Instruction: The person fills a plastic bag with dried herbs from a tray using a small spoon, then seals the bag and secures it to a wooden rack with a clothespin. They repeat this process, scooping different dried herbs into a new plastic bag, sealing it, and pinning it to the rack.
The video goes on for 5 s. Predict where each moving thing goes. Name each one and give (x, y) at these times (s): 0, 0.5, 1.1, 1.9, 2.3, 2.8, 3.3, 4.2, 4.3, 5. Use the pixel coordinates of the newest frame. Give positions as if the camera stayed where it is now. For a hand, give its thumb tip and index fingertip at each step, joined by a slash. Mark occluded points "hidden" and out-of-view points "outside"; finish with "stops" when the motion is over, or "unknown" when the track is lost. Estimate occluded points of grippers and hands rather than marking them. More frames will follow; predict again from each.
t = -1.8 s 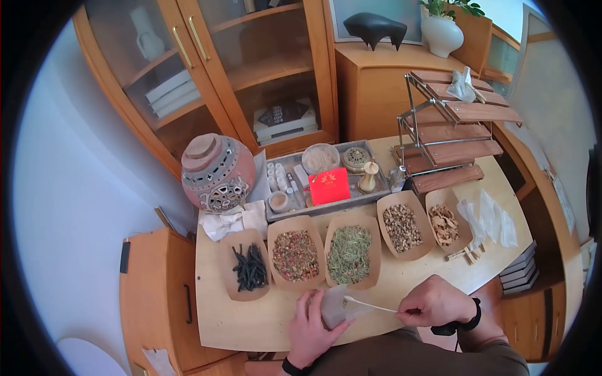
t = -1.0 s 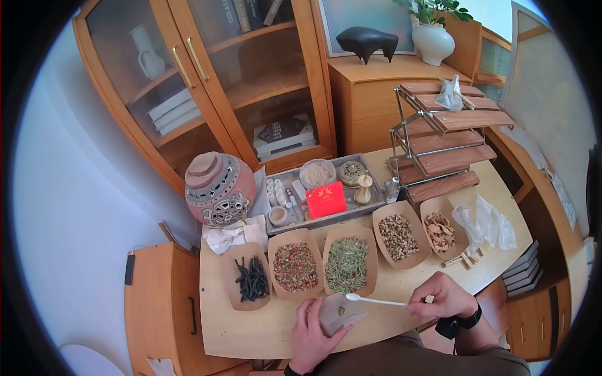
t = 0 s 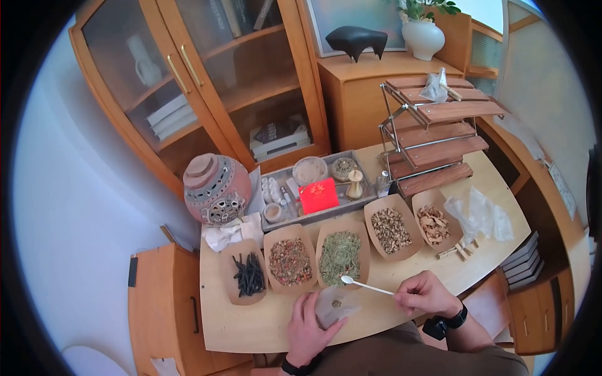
small white long-handled spoon: (373, 289) (371, 252) (349, 230) (355, 248) (362, 246) (365, 265) (382, 262) (382, 261) (385, 262) (367, 296)
small translucent plastic bag: (336, 306) (336, 308) (330, 325) (336, 318) (346, 320) (345, 322) (346, 323) (344, 312) stops
left hand: (344, 318)/(315, 294) (344, 321)/(316, 294) (340, 330)/(314, 297) (341, 330)/(323, 301) (347, 333)/(331, 304) (352, 334)/(332, 303) (351, 334)/(332, 300) (350, 325)/(325, 292) stops
right hand: (394, 298)/(397, 306) (391, 262)/(399, 267) (375, 227)/(375, 227) (378, 250)/(369, 244) (385, 248)/(382, 246) (391, 268)/(385, 263) (400, 268)/(396, 264) (399, 262)/(394, 261) (404, 262)/(398, 261) (395, 296)/(387, 292)

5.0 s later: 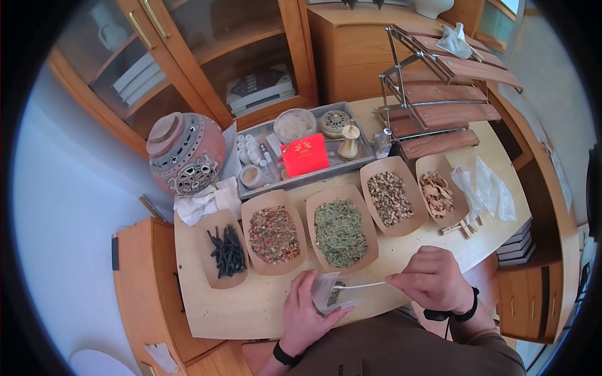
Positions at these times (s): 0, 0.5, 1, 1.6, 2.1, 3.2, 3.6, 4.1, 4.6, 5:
small white long-handled spoon: (367, 285) (391, 254) (385, 253) (385, 248) (388, 245) (382, 241) (369, 283) (385, 253) (372, 250) (377, 234)
right hand: (399, 284)/(391, 281) (423, 256)/(418, 251) (409, 255)/(404, 254) (407, 253)/(402, 249) (412, 253)/(406, 249) (404, 243)/(397, 242) (398, 281)/(391, 276) (408, 260)/(405, 251) (393, 261)/(392, 254) (398, 239)/(397, 236)

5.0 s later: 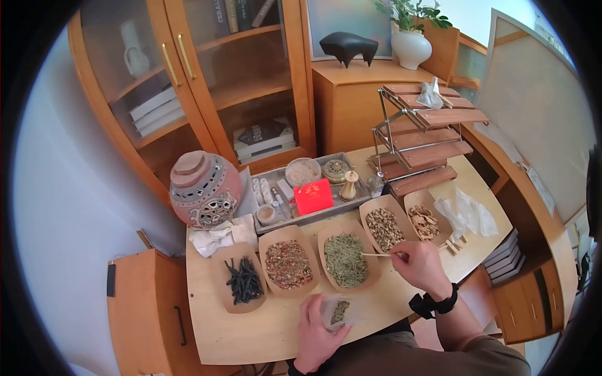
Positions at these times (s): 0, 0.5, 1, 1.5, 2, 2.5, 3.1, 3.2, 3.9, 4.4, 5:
small white long-handled spoon: (378, 255) (372, 264) (383, 262) (385, 280) (373, 270) (374, 263) (378, 291) (379, 293) (377, 265) stops
right hand: (396, 256)/(395, 254) (385, 265)/(381, 266) (402, 262)/(398, 263) (410, 281)/(406, 277) (383, 272)/(380, 272) (391, 263)/(386, 264) (404, 286)/(400, 284) (403, 291)/(399, 288) (394, 267)/(392, 264) (391, 266)/(387, 266) (396, 268)/(391, 269)

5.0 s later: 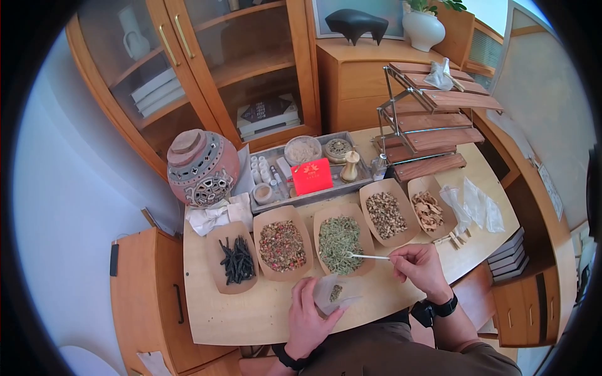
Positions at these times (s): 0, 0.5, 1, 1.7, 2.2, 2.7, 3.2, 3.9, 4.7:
small white long-handled spoon: (374, 257) (380, 254) (382, 252) (371, 285) (392, 256) (383, 251) (362, 262) stops
small translucent plastic bag: (336, 292) (335, 293) (335, 294) (334, 293) (330, 296) (331, 297) (328, 298) (327, 298) (332, 312)
left hand: (343, 307)/(314, 279) (344, 307)/(315, 279) (342, 307)/(315, 279) (342, 308)/(314, 278) (341, 308)/(312, 281) (341, 309)/(313, 280) (339, 311)/(312, 281) (336, 308)/(312, 281) (343, 326)/(332, 285)
right hand: (393, 258)/(389, 259) (399, 256)/(394, 257) (403, 254)/(398, 254) (399, 283)/(397, 279) (417, 262)/(413, 258) (398, 257)/(395, 251) (371, 273)/(369, 260) (430, 259)/(430, 269) (356, 314)/(349, 293)

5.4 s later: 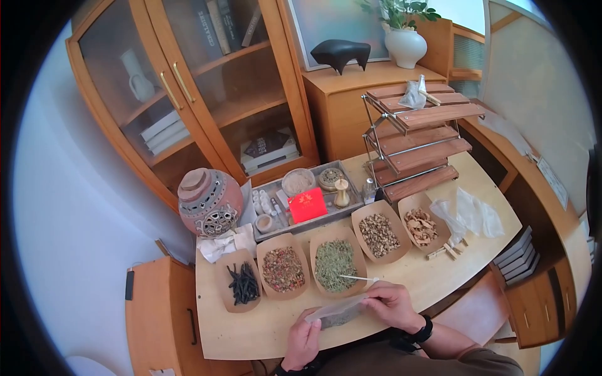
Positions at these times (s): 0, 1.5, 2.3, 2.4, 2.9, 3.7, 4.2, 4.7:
small translucent plastic bag: (337, 313) (351, 314) (351, 320) (350, 319) (353, 326) (350, 321) (355, 323) (351, 327)
left hand: (318, 320)/(322, 312) (340, 317)/(346, 314) (335, 318)/(341, 311) (334, 318)/(340, 311) (333, 322)/(340, 318) (334, 317)/(336, 304) (336, 321)/(342, 314) (337, 320)/(340, 314)

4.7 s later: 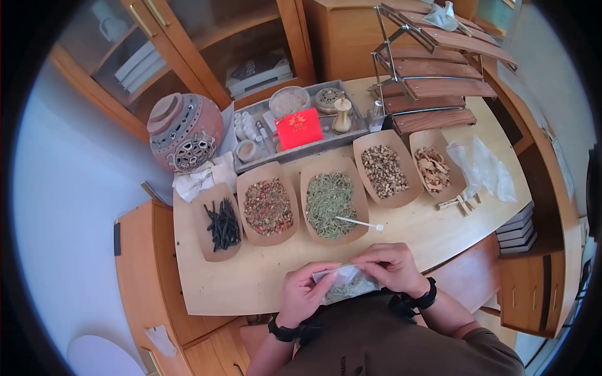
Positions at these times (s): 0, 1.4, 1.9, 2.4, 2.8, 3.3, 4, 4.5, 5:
small translucent plastic bag: (346, 284) (349, 278) (348, 274) (341, 275) (344, 276) (340, 272) (347, 281) stops
right hand: (362, 266)/(354, 262) (355, 269)/(349, 265) (355, 269)/(347, 256) (358, 272)/(349, 266) (356, 277)/(349, 265) (355, 267)/(346, 257) (355, 279)/(347, 269) stops

